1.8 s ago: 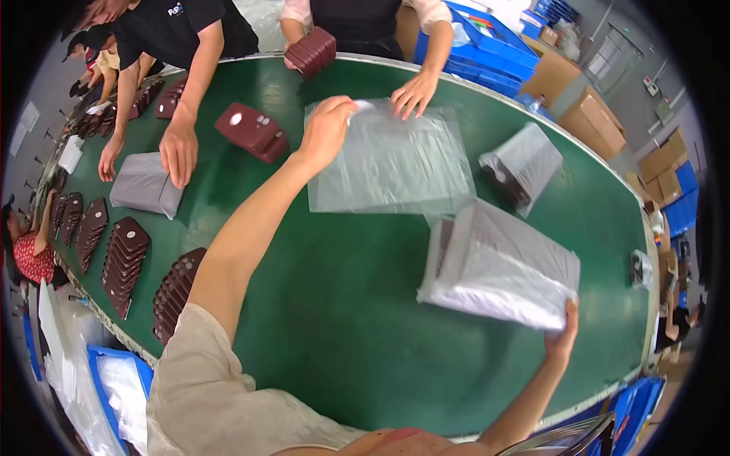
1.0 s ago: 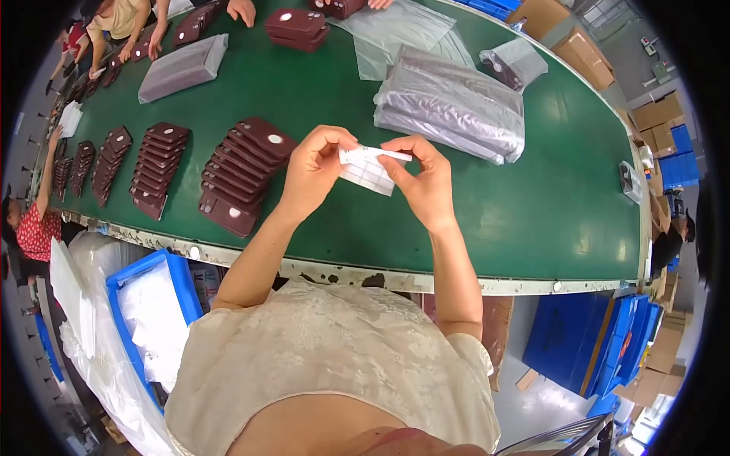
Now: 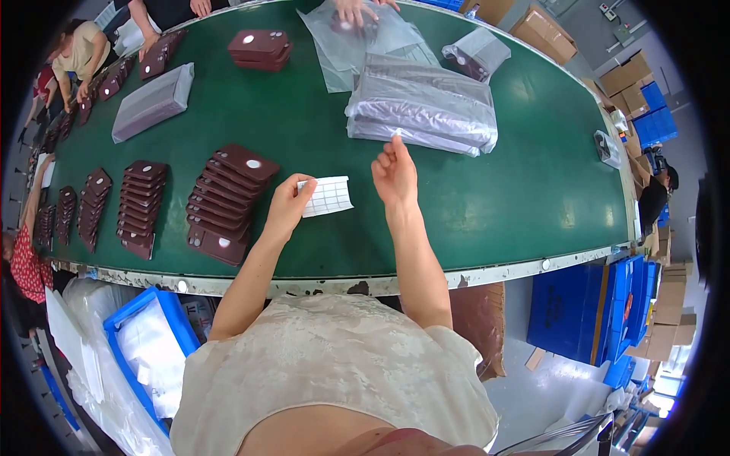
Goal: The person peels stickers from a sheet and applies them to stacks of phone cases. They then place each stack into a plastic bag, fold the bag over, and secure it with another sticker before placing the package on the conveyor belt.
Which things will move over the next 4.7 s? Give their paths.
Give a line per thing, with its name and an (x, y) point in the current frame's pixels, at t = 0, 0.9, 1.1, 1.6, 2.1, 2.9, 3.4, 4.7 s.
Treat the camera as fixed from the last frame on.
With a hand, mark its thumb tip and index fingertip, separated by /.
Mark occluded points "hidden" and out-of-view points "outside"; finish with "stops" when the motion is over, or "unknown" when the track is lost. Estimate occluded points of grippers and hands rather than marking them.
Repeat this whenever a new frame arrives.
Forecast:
white sticker sheet: (326, 196) (320, 203) (302, 164) (199, 104) stops
stack of maroon phone cases: (228, 203) (228, 203) (228, 203) (228, 203) (229, 186) (218, 184) (210, 185) (255, 188)
small white sticker: (397, 133) (390, 112) (390, 112) hidden hidden hidden hidden hidden
small white sticker: hidden hidden (362, 142) (349, 129) hidden hidden hidden hidden
left hand: (314, 183)/(317, 186) (305, 183)/(320, 190) (267, 148)/(281, 149) (174, 229)/(173, 219) (216, 203)/(216, 206) (210, 206)/(188, 203) (206, 216)/(176, 202) (141, 307)/(136, 308)
right hand: (392, 139)/(390, 148) (322, 189)/(324, 187) (358, 150)/(356, 154) (354, 130)/(346, 134) (224, 171)/(239, 153) (209, 185)/(227, 154) (213, 203)/(219, 167) (255, 205)/(227, 161)

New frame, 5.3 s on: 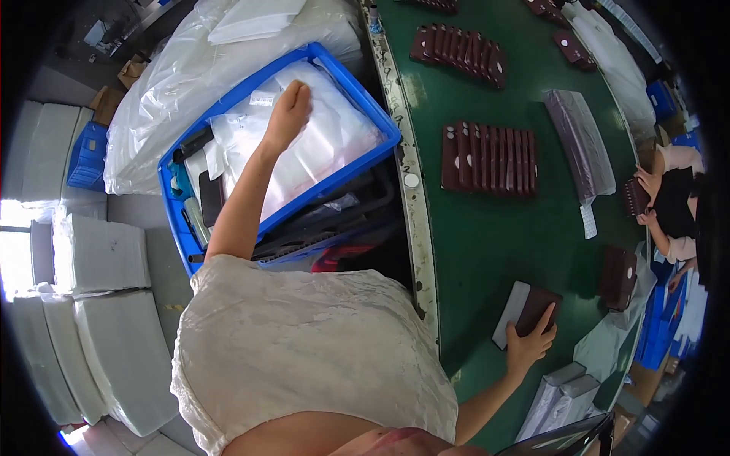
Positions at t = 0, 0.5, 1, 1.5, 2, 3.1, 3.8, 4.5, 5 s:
stack of maroon phone cases: (527, 315) (514, 361) (497, 376) (532, 288) (554, 282) (549, 302) stops
stack of maroon phone cases: (489, 158) (489, 158) (489, 158) (489, 158) (489, 158) (489, 158) (538, 174) (496, 188) (544, 279)
clear plastic bag: (299, 139) (508, 254) (513, 301) (528, 302) (517, 279) (508, 304) stops
left hand: (309, 90)/(310, 102) (596, 266)/(583, 280) (573, 329)/(564, 329) (522, 357)/(542, 347) (463, 275)/(466, 271) (453, 190)/(457, 170) (516, 182)/(515, 141) (496, 183)/(479, 183) (508, 275)/(519, 251)
right hand: (514, 326)/(555, 305) (506, 402)/(540, 363) (497, 415)/(529, 385) (507, 300)/(543, 291) (543, 287)/(585, 295) (539, 218)/(558, 208) (525, 195)/(548, 193) (474, 204)/(524, 192) (543, 327)/(563, 292)

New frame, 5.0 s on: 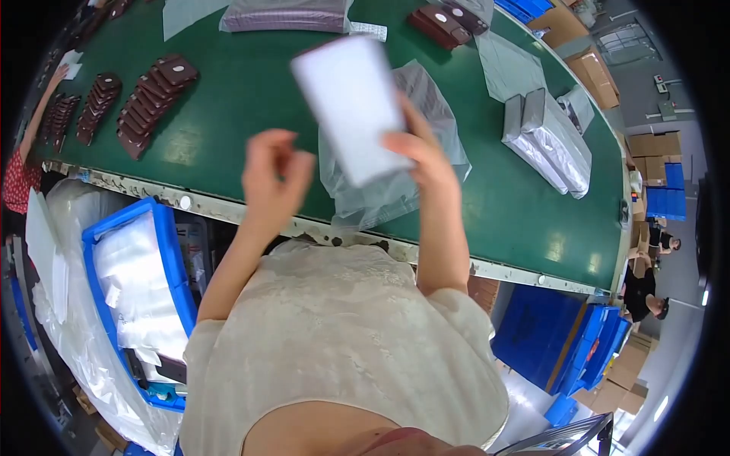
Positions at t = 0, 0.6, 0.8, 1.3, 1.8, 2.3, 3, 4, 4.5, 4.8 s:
stack of maroon phone cases: (350, 108) (399, 182) (397, 142) (267, 111) (277, 105) (309, 96) stops
small stack of maroon phone cases: (170, 81) (170, 81) (170, 81) (170, 81) (170, 81) (168, 84) (220, 51) (385, 181) (319, 161) (314, 150)
clear plastic bag: (399, 154) (388, 123) (388, 124) (298, 123) (315, 112) (326, 116) (326, 116) (326, 116) (335, 109) (336, 112)
left hand: (309, 161)/(290, 136) (381, 145)/(373, 144) (380, 160)/(375, 158) (258, 164)/(259, 168) (243, 118)/(234, 106) (175, 91)/(151, 89) (201, 57)/(203, 46) (355, 170)/(357, 149) (273, 154)/(270, 150) (280, 163)/(280, 159)
right hand: (387, 144)/(376, 90) (419, 216)/(425, 157) (378, 178)/(409, 127) (248, 136)/(273, 82) (264, 152)/(276, 108) (338, 165)/(335, 144) (366, 149)/(375, 124) (385, 203)/(408, 172) (320, 173)/(345, 146) (312, 165)/(339, 143)

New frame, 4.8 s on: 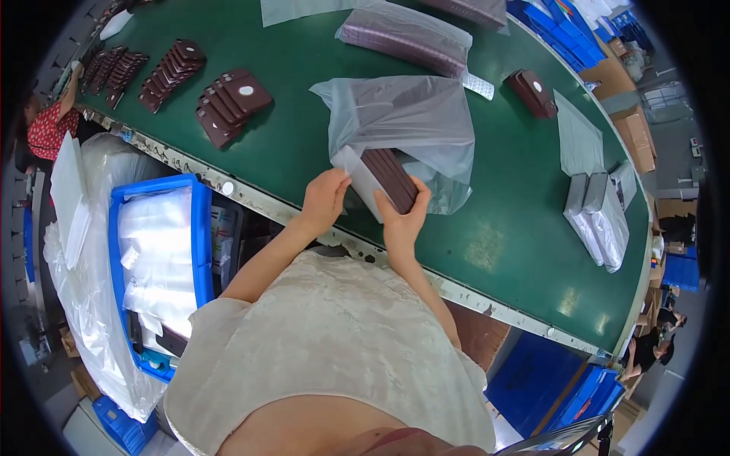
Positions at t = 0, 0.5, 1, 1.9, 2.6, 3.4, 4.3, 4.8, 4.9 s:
small stack of maroon phone cases: (382, 180) (367, 183) (356, 173) (327, 138) (331, 138) (346, 144) (398, 109) stops
clear plastic bag: (399, 137) (400, 145) (388, 143) (381, 143) (390, 146) (391, 150) (397, 142) (399, 137) (401, 137)
thin adhesive backing strip: hidden hidden hidden hidden hidden hidden (409, 208) (462, 323) (450, 331)
left hand: (344, 182)/(344, 179) (349, 204)/(348, 202) (339, 202)/(333, 201) (326, 209)/(317, 213) (331, 113)/(330, 93) (352, 113)/(349, 100) (383, 169)/(407, 160) (369, 159)/(402, 155) (372, 159)/(406, 153)
right hand: (378, 195)/(408, 179) (362, 213)/(394, 189) (349, 206)/(378, 186) (321, 183)/(351, 176) (341, 171)/(348, 178) (351, 175)/(355, 187) (424, 211)/(428, 205) (480, 326)/(479, 329) (481, 325)/(484, 327)

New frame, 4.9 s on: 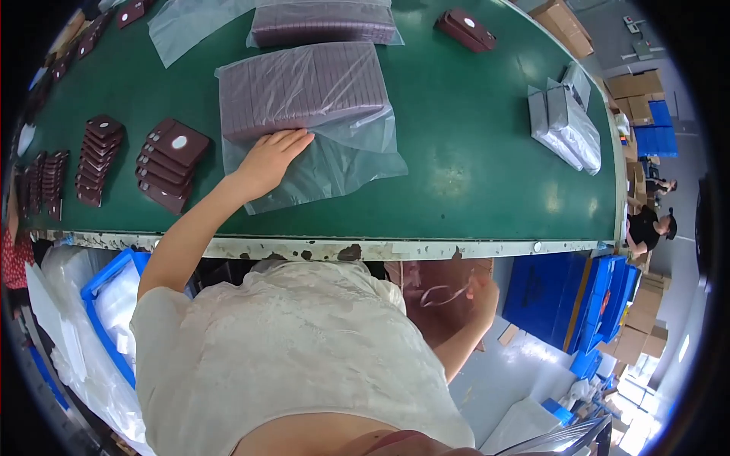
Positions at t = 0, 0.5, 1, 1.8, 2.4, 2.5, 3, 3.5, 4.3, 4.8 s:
stack of maroon phone cases: (355, 79) (355, 79) (355, 79) (358, 80) (372, 82) (380, 89) stops
small stack of maroon phone cases: (242, 101) (242, 101) (242, 101) (249, 93) (251, 95) (258, 93) stops
small stack of maroon phone cases: (171, 163) (171, 163) (171, 163) (171, 163) (171, 163) (171, 163) (188, 157) (193, 153) (200, 153) (211, 151)
clear plastic bag: (308, 121) (305, 101) (311, 88) (309, 87) (319, 88) stops
left hand: (277, 160)/(309, 137) (236, 174)/(257, 153) (218, 110)/(216, 121) (224, 93)/(228, 97) (230, 99)/(230, 97) (212, 109)/(210, 102) (145, 200)/(145, 191) (126, 146)/(145, 137) (126, 316)/(121, 319) (120, 316)/(119, 317)
right hand: (473, 278)/(478, 279) (399, 104)/(398, 106) (413, 72)/(405, 82) (389, 76)/(387, 93) (289, 95)/(300, 62) (257, 119)/(260, 84) (164, 161)/(171, 122) (171, 186)/(162, 141) (173, 184)/(164, 144) (189, 182)/(194, 132)

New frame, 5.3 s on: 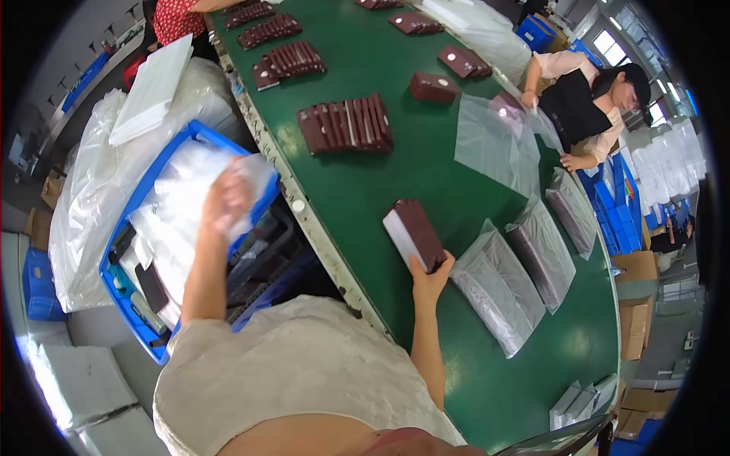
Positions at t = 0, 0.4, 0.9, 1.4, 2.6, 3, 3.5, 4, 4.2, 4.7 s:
small stack of maroon phone cases: (414, 235) (477, 280) (417, 251) (441, 200) (440, 218) (436, 237) (440, 226) (445, 214) stops
clear plastic bag: (205, 199) (407, 207) (424, 209) (429, 216) (395, 223) (405, 223) (413, 213) (409, 230) stops
white sticker sheet: hidden hidden hidden hidden (430, 59) (430, 59) (446, 72) (420, 193) (414, 227) (433, 278)
left hand: (229, 163)/(232, 163) (395, 172)/(393, 176) (436, 215)/(431, 207) (362, 227)/(361, 215) (394, 158)/(404, 156) (410, 73)/(424, 70) (430, 64)/(441, 60) (420, 188)/(422, 180) (417, 217)/(421, 206) (437, 276)/(434, 269)
right hand: (411, 258)/(439, 249) (468, 306)/(492, 300) (408, 263)/(440, 257) (439, 216)/(462, 222) (423, 243)/(460, 242) (416, 261)/(450, 260) (425, 264)/(448, 260) (453, 238)/(467, 227) (428, 242)/(441, 231) (440, 288)/(443, 286)

